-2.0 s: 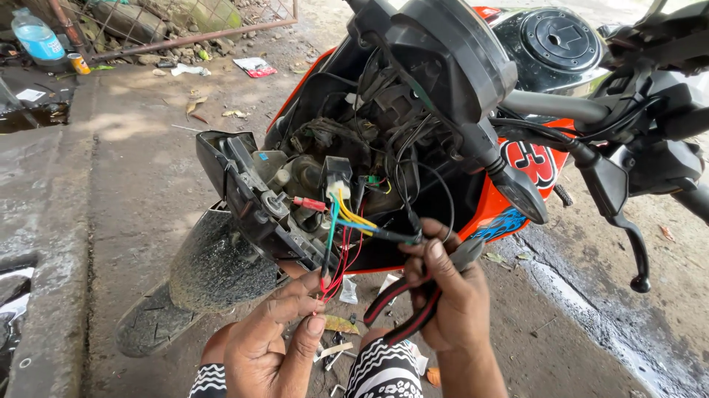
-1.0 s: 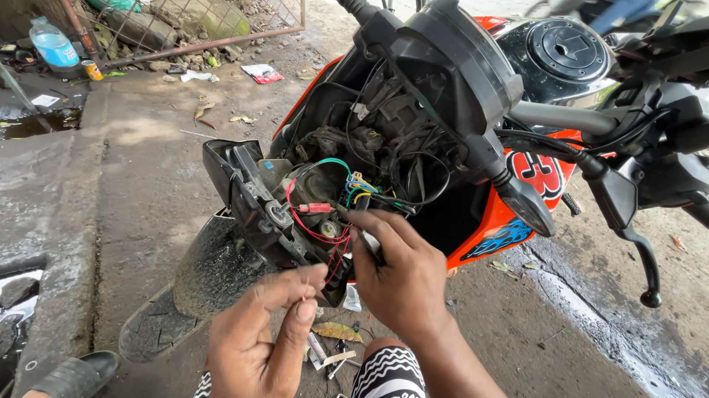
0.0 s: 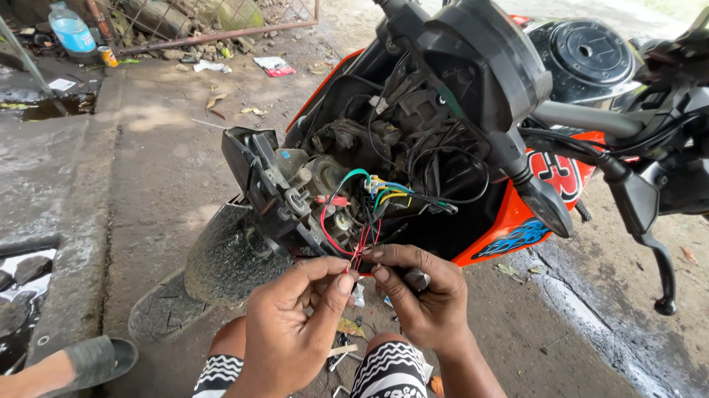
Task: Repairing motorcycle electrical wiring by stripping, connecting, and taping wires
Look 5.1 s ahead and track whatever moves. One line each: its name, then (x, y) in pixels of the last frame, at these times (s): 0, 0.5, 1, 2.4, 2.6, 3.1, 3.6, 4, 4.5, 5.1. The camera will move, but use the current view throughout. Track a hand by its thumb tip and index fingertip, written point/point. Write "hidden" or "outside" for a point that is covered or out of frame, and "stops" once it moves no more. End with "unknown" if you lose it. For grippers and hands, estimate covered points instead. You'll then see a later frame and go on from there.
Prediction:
red and black handled pliers: (415, 281) (407, 279) (414, 285) (412, 294) (415, 291) (402, 297) (413, 291) (415, 293) (409, 294) (414, 297)
left hand: (347, 284)/(351, 271) (358, 288)/(362, 276) (366, 284)/(367, 284) (363, 300)/(359, 292) (361, 285)/(363, 278) (359, 282)/(357, 274) (358, 284)/(360, 272) (361, 297)/(359, 287) (361, 287)/(358, 273) (363, 292)/(360, 286)
right hand: (377, 269)/(374, 257) (365, 278)/(369, 273) (379, 282)/(377, 282) (382, 279)/(376, 280) (382, 276)/(376, 276) (376, 279)/(373, 280) (381, 275)/(378, 277) (385, 276)/(377, 279) stops

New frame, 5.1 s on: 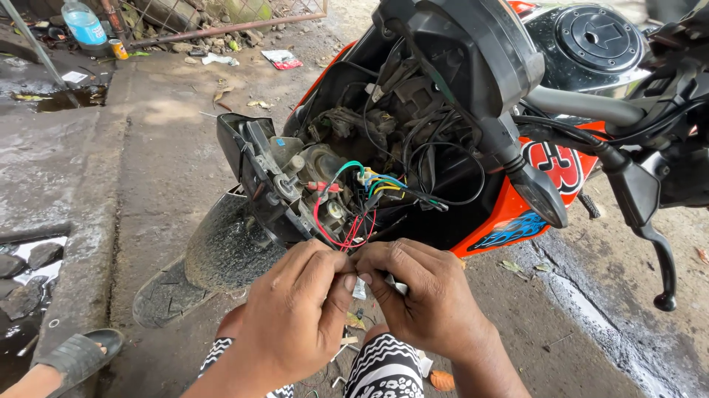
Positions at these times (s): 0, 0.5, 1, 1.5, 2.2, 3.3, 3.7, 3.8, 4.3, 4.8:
red and black handled pliers: (398, 286) (401, 322) (381, 314) (386, 321) (376, 317) (388, 307) (384, 302) (388, 307) (410, 321) (445, 367)
thin red and black wires: (351, 241) (353, 255) (348, 265) (347, 264) (349, 265) (352, 257) stops
left hand: (348, 280)/(346, 275) (357, 293)/(365, 292) (343, 300)/(348, 317) (343, 307)/(339, 294) (334, 305)/(346, 300) (342, 305)/(346, 296) (341, 304)/(347, 291) (340, 302)/(350, 288) (353, 294)/(364, 283) (360, 294)/(359, 294)
right hand: (366, 269)/(363, 267) (375, 291)/(371, 289) (349, 300)/(350, 300) (357, 303)/(345, 286) (354, 291)/(354, 292) (358, 288)/(353, 292) (354, 288)/(353, 288) (352, 290)/(357, 292) (375, 301)/(378, 298) (419, 338)/(419, 338)

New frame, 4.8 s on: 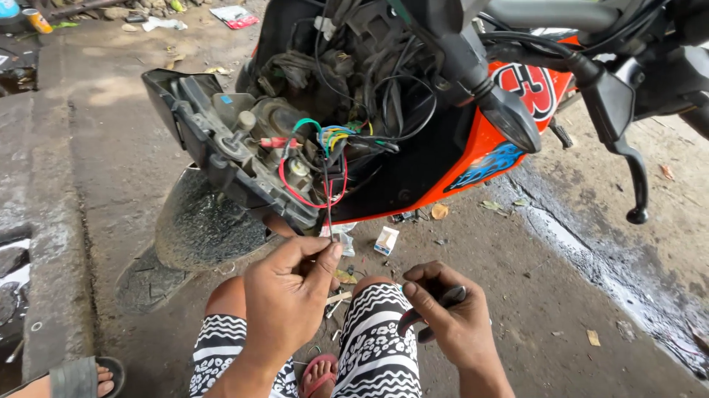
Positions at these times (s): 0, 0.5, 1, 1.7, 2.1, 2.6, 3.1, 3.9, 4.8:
red and black handled pliers: (432, 306) (374, 258) (356, 239) (354, 242) (378, 237) (373, 228) (371, 233) (383, 235) (367, 230)
thin red and black wires: (329, 212) (325, 194) (319, 199) (316, 201) (306, 207) (315, 205) (315, 210) (317, 211) (319, 200)
left hand: (337, 248)/(336, 249) (318, 248)/(318, 253) (333, 242)/(303, 251) (325, 254)/(284, 264) (277, 255)/(305, 253) (325, 251)/(305, 204) (306, 241)/(311, 227) (302, 239)/(299, 235) (308, 234)/(312, 225)
right hand: (404, 283)/(405, 283) (336, 244)/(317, 228) (321, 219)/(317, 224) (321, 221)/(313, 226) (361, 206)/(353, 211) (349, 209)/(340, 206) (326, 232)/(330, 208) (337, 226)/(333, 231) (325, 225)/(321, 226)

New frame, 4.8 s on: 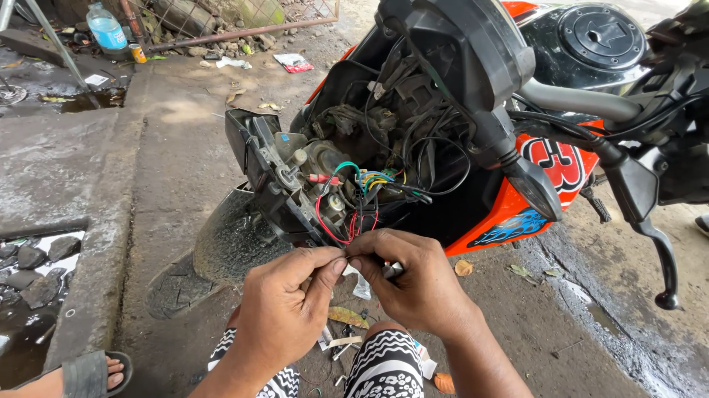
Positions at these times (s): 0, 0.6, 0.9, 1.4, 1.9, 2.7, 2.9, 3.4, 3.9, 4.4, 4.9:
red and black handled pliers: (391, 270) (399, 287) (399, 284) (396, 292) (403, 278) (408, 260) (404, 267) (404, 278) (376, 273) (382, 266) (384, 275)
thin red and black wires: (352, 235) (353, 241) (352, 242) (353, 234) (349, 234) (353, 224) (352, 226) (350, 226) (346, 222) (343, 224) (342, 227)
left hand: (338, 264)/(342, 257) (346, 268)/(340, 254) (346, 272)/(343, 260) (342, 263)/(347, 253) (348, 263)/(349, 255) (352, 260)/(359, 248) (352, 258)/(356, 253) (340, 243)/(346, 247) (333, 250)/(336, 256) (326, 241)/(335, 242) (326, 242)/(334, 241)
right hand: (354, 259)/(351, 259) (365, 255)/(361, 257) (365, 254)/(361, 256) (366, 258)/(360, 256) (366, 253)/(363, 259) (368, 252)/(368, 257) (366, 254)/(367, 258) (364, 274)/(371, 262) (349, 256)/(353, 256) (343, 246)/(342, 246) (357, 250)/(348, 255)

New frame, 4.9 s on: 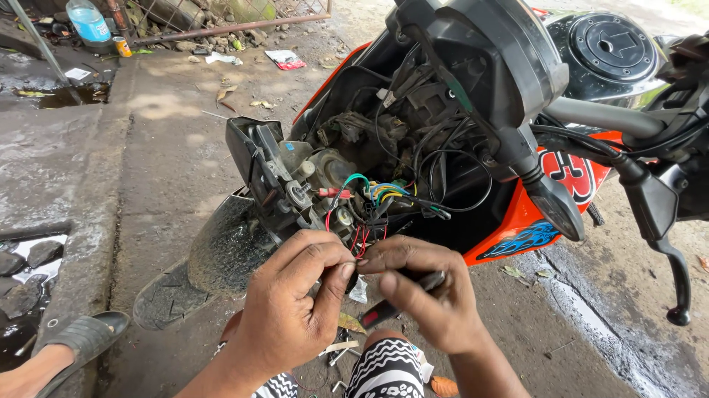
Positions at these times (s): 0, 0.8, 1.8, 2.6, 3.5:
red and black handled pliers: (403, 296) (397, 275) (404, 288) (390, 291) (388, 296)
right hand: (374, 269)/(364, 274) (360, 260)/(362, 259) (362, 274)/(363, 268) (361, 256)/(358, 258) (371, 257)/(363, 248)

